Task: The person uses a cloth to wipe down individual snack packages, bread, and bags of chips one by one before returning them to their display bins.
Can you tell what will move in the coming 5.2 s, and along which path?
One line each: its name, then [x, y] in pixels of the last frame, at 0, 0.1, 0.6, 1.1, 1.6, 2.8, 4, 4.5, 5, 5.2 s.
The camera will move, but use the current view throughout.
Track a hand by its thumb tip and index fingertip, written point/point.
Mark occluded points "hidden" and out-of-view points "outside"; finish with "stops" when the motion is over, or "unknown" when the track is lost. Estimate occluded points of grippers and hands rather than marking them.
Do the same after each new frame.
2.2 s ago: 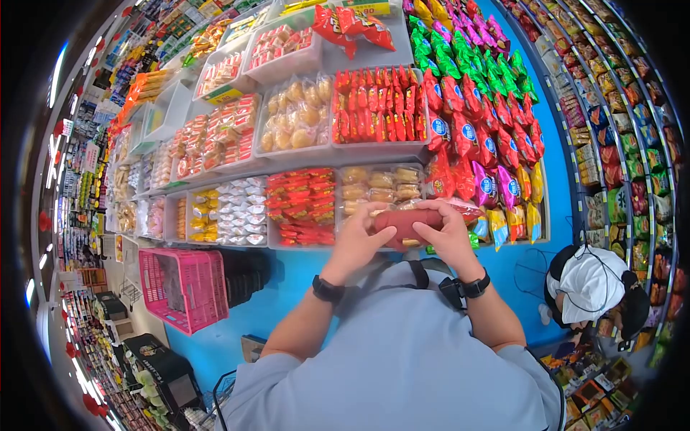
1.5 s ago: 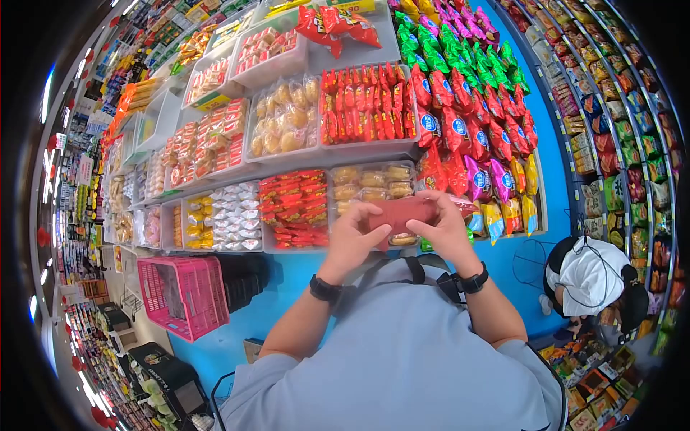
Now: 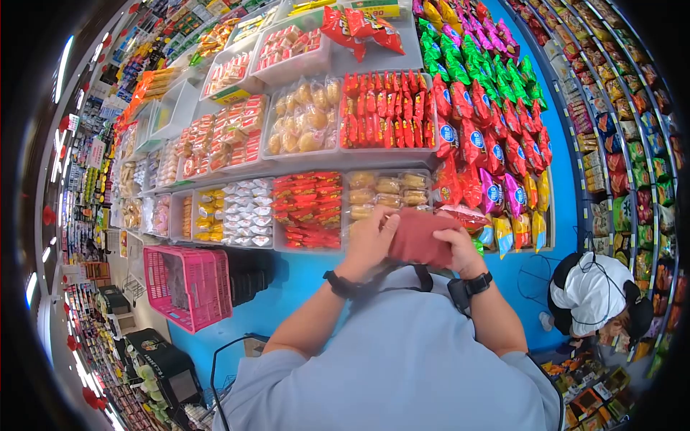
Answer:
dark red cloth: [420, 237] [434, 226] [455, 225] [462, 233] [469, 241] [481, 229] [437, 218] [447, 211] [463, 214] [447, 223]
bread in clear wrapper: [361, 196] [361, 196] [361, 196] [361, 196] [366, 192] [380, 196] [416, 227] [440, 224] [430, 212] [426, 215]
left hand: [397, 218]/[392, 216] [383, 215]/[378, 214] [352, 222]/[348, 219] [375, 212]/[375, 209] [375, 202]/[375, 198] [374, 195]/[371, 193] [410, 223]/[403, 224] [408, 219]/[407, 203] [419, 231]/[413, 192] [427, 241]/[420, 195]
right hand: [437, 232]/[423, 215] [454, 219]/[436, 208] [466, 221]/[458, 207] [477, 229]/[469, 213] [484, 240]/[475, 222] [496, 228]/[485, 212] [435, 230]/[442, 188] [450, 206]/[442, 198] [472, 209]/[456, 191] [455, 216]/[450, 198]

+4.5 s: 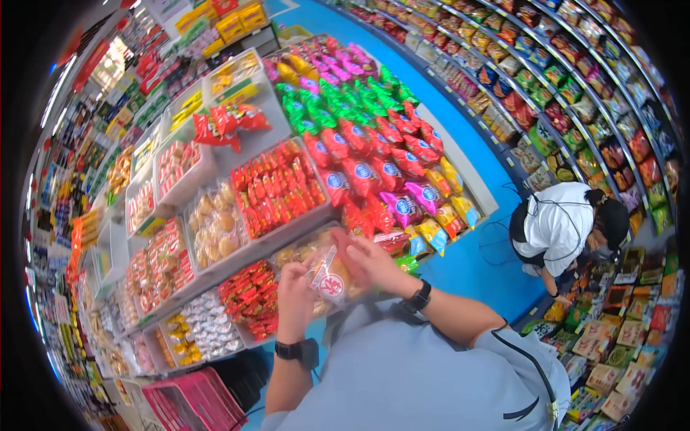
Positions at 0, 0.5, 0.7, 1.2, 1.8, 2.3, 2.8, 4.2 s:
dark red cloth: [348, 254] [362, 250] [355, 264] [356, 261] [354, 260] [370, 244] [354, 267] [366, 250]
bread in clear wrapper: [330, 276] [326, 266] [329, 267] [325, 273] [331, 277] [337, 275] [321, 270] [342, 292]
left hand: [314, 280]/[307, 268] [332, 283]/[313, 254] [344, 288]/[319, 254] [340, 291]/[309, 261] [347, 292]/[320, 261] [341, 291]/[312, 263] [326, 283]/[308, 267] [343, 312]/[330, 281]
right hand: [347, 250]/[340, 246] [365, 243]/[348, 234] [356, 256]/[349, 241] [350, 256]/[348, 251] [352, 254]/[348, 233] [381, 225]/[366, 219] [350, 265]/[344, 254] [371, 237]/[358, 239]

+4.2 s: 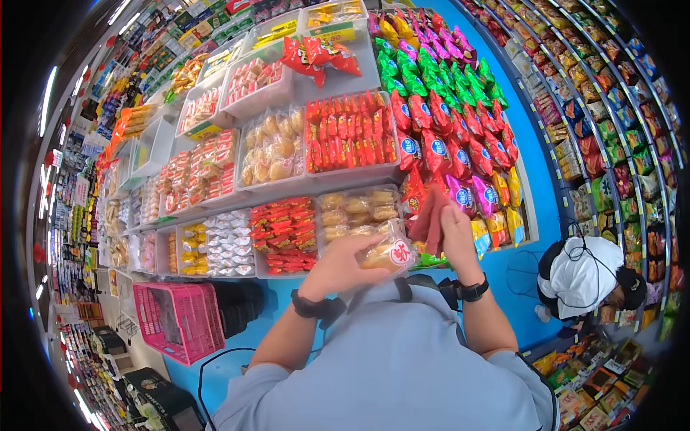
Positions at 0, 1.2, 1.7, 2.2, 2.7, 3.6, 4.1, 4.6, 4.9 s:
dark red cloth: [430, 220] [442, 230] [445, 231] [415, 241] [265, 253] [259, 269] [249, 271] [189, 234] [195, 245]
bread in clear wrapper: [387, 253] [345, 213] [335, 213] [331, 218] stops
yellow snack packet: [199, 263] [199, 263] [199, 263] [199, 263] [199, 263] [199, 263] [181, 252] [191, 233] [200, 230]
left hand: [384, 273]/[382, 237] [359, 228]/[357, 211] [348, 223]/[351, 211] [358, 234]/[359, 218] [237, 266]/[241, 263] [212, 268]/[213, 273] [177, 248]/[180, 251] [182, 241]/[185, 241] [196, 254]/[197, 256]
right hand: [441, 209]/[425, 206] [442, 228]/[445, 216] [445, 230]/[447, 219] [433, 219]/[418, 207] [260, 232]/[260, 229] [263, 271]/[267, 252] [257, 272]/[253, 254] [187, 248]/[193, 214] [198, 273]/[190, 253]

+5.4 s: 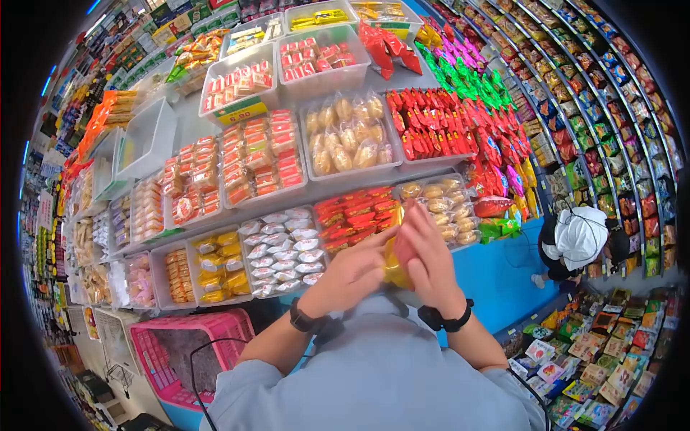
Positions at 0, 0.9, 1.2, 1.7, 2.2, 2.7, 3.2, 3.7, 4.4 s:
dark red cloth: [406, 244] [406, 244] [417, 237] [369, 237] [365, 247] [363, 249] [356, 255] [362, 256] [369, 253]
yellow snack packet: [395, 254] [368, 247] [377, 234] [354, 218] [303, 228] [235, 277] [237, 284] stops
left hand: [380, 275]/[385, 272] [353, 252]/[351, 237] [365, 257]/[360, 227] [347, 227]/[357, 207] [298, 233]/[306, 219] [234, 274]/[233, 271] [234, 293]/[233, 294] [236, 294]/[230, 284] [253, 290]/[249, 286]
right hand: [405, 263]/[401, 229] [407, 233]/[404, 216] [441, 213]/[401, 209] [354, 268]/[376, 212] [368, 258]/[362, 232] [366, 254]/[362, 233] [359, 259]/[353, 237] [367, 261]/[361, 240] [376, 250]/[375, 232]

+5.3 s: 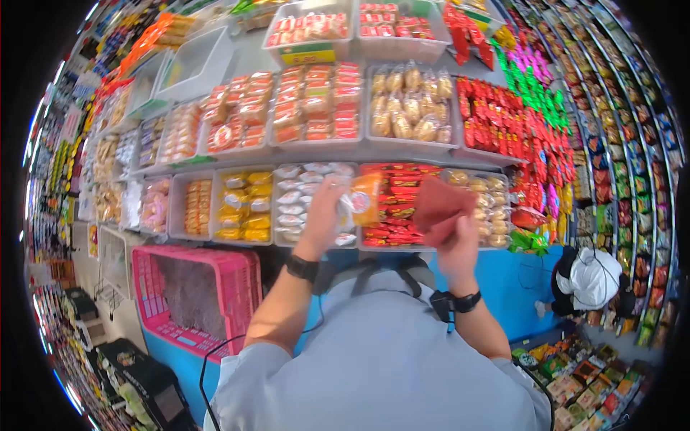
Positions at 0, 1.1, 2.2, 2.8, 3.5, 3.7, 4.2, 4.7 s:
dark red cloth: [441, 211] [535, 242] [565, 256] [582, 245] [553, 244] [558, 232] [559, 231] [551, 226]
orange and white snack packet: [359, 200] [505, 256] [547, 243] [548, 246] [540, 224] [536, 221] [535, 217] [529, 243]
left hand: [339, 192]/[346, 190] [521, 231]/[523, 224] [551, 254]/[549, 235] [568, 251]/[556, 228] [547, 242]/[553, 198] [547, 241]/[540, 192] [542, 233]/[534, 194] [540, 252]/[535, 226]
right hand: [460, 217]/[451, 195] [526, 257]/[541, 225] [577, 234]/[559, 222] [573, 270]/[588, 233] [562, 231]/[545, 217] [571, 216]/[554, 211] [569, 213]/[552, 210] [551, 228]/[543, 222]

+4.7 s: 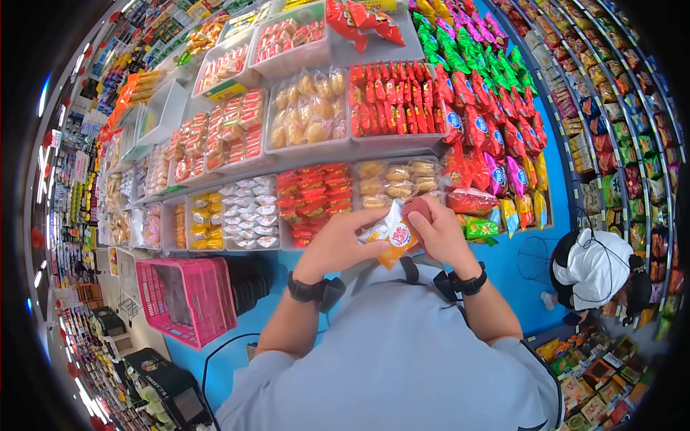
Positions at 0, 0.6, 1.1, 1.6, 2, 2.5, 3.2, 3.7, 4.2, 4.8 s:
dark red cloth: [416, 211] [372, 210] [299, 199] [226, 216] [220, 219] [234, 222] [264, 216] [249, 218] [270, 223] [269, 218]
orange and white snack packet: [392, 235] [356, 238] [239, 197] [206, 200] [206, 202] [210, 206] [192, 216] [220, 243] [223, 241] [227, 242]
left hand: [386, 247]/[386, 214] [348, 249]/[353, 216] [237, 208]/[235, 192] [209, 210]/[200, 201] [209, 212]/[200, 206] [212, 217]/[203, 208] [191, 225]/[186, 211] [215, 249]/[221, 240] [223, 245]/[225, 239] [225, 248]/[226, 241]
right hand: [409, 214]/[406, 207] [365, 214]/[365, 205] [324, 173]/[295, 171] [221, 205]/[228, 197] [217, 209]/[224, 197] [233, 211]/[237, 201] [267, 207]/[269, 200] [248, 211]/[255, 202] [270, 216]/[276, 206] [269, 210]/[275, 199]

